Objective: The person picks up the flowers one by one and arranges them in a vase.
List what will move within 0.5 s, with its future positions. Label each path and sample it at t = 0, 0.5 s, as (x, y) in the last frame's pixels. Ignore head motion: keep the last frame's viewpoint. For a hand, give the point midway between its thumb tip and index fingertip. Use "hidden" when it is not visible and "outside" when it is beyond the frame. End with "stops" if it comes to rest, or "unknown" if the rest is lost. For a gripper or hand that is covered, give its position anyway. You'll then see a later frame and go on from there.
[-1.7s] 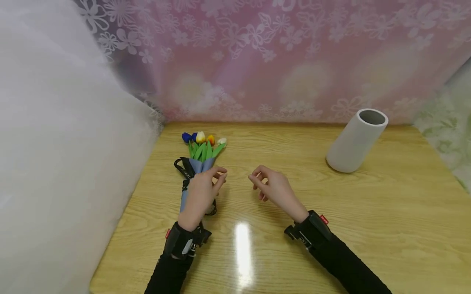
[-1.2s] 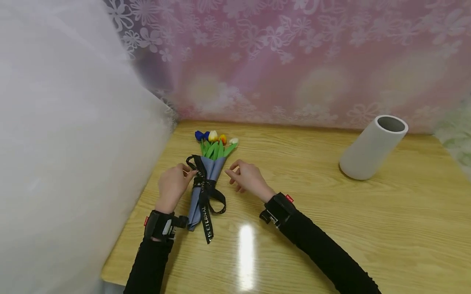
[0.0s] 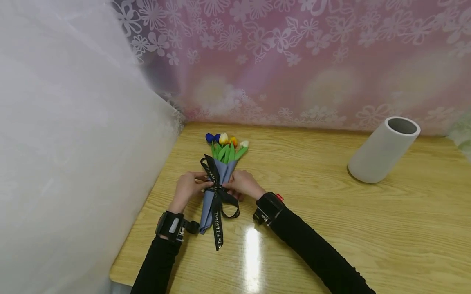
bunch of tulips: (227, 149) (238, 148)
black printed ribbon: (219, 190) (231, 190)
blue wrapping paper: (217, 188) (229, 188)
left hand: (213, 179) (227, 179)
right hand: (229, 189) (242, 189)

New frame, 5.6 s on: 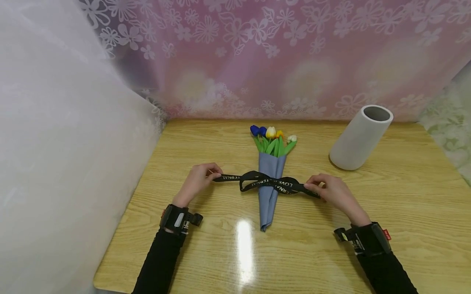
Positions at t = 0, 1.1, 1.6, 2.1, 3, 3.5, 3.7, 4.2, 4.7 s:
left hand: (225, 175) (194, 172) (238, 165) (253, 177) (232, 171) (221, 171) (229, 163) (269, 161) (262, 163)
right hand: (306, 186) (311, 185) (292, 187) (285, 189) (299, 186) (306, 186) (302, 178) (286, 180) (297, 174)

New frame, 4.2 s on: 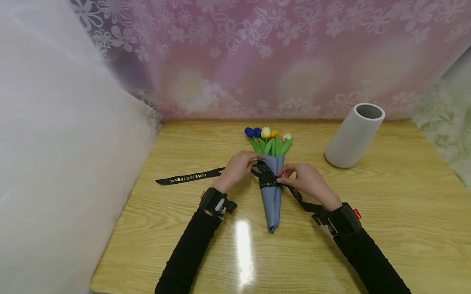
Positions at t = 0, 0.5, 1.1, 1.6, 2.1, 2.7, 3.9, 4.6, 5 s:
left hand: (265, 161) (258, 163) (245, 168) (265, 176) (267, 178) (258, 171) (263, 169) (249, 164) (244, 174)
right hand: (281, 178) (292, 173) (327, 174) (286, 176) (274, 181) (282, 178) (277, 177) (282, 171) (290, 177)

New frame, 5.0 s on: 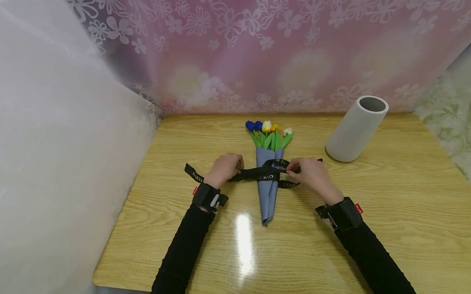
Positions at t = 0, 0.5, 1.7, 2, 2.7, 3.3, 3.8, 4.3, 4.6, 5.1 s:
left hand: (245, 169) (228, 166) unknown
right hand: (291, 172) (303, 168) (336, 162) (299, 179) (327, 175) (279, 177) (277, 174) (280, 168) (279, 165) (284, 167)

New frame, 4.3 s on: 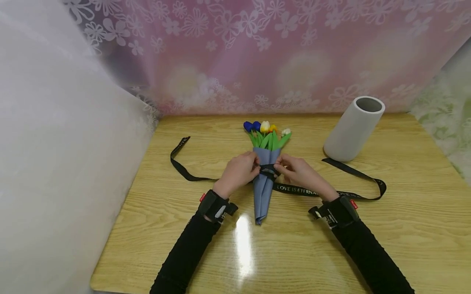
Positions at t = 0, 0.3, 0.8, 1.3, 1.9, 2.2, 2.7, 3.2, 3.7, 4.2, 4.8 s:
black printed ribbon: (269, 171) (268, 175) (270, 171) (271, 169) (272, 165) (272, 170) (259, 171) (259, 173) (262, 173) (264, 168) (272, 159)
left hand: (265, 167) (272, 163) (266, 162) (277, 161) (240, 140) (274, 160) (199, 139) (190, 150) (261, 164) (263, 171) (265, 162)
right hand: (278, 168) (277, 166) (282, 168) (282, 168) (299, 161) (284, 165) (290, 165) (274, 168) (268, 170) (270, 163) (269, 157)

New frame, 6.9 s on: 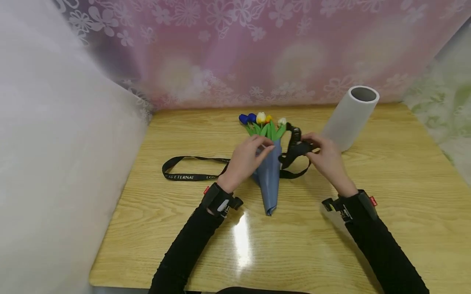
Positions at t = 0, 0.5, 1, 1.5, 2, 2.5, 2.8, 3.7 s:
black printed ribbon: (294, 155) (319, 170) (300, 176) stops
left hand: (278, 150) (280, 169) (279, 151) (285, 146) (281, 138) (267, 134) (243, 130) (228, 158)
right hand: (304, 144) (369, 163) (357, 152) (286, 150) (286, 143) (286, 132) (276, 138) (315, 154)

